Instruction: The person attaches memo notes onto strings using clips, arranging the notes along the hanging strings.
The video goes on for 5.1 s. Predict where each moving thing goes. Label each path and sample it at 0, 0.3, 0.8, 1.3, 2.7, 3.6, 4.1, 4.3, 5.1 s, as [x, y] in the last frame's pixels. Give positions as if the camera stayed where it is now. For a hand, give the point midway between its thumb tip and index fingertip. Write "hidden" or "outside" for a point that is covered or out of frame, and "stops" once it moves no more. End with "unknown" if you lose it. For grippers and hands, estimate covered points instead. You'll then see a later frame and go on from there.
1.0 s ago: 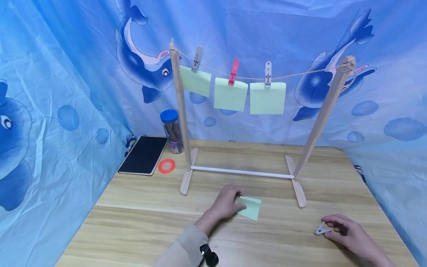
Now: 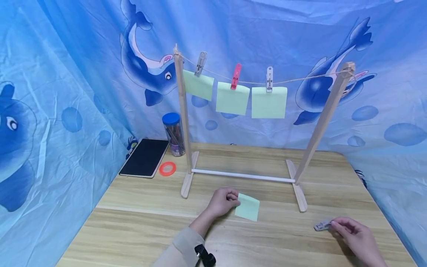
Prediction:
light green memo note: [248, 208] [247, 208] [247, 207] [246, 207] [246, 207] [272, 164] [294, 144] [302, 136] [315, 115]
translucent gray clothespin: [324, 225] [317, 220] [314, 222] [317, 218] [338, 205] [359, 163] [364, 117] [359, 96] [327, 59]
left hand: [237, 202] [236, 202] [237, 202] [236, 201] [237, 202] [258, 157] [280, 130] [287, 124] [299, 103]
right hand: [330, 225] [331, 222] [320, 225] [321, 222] [346, 212] [369, 161] [379, 111] [375, 88] [337, 42]

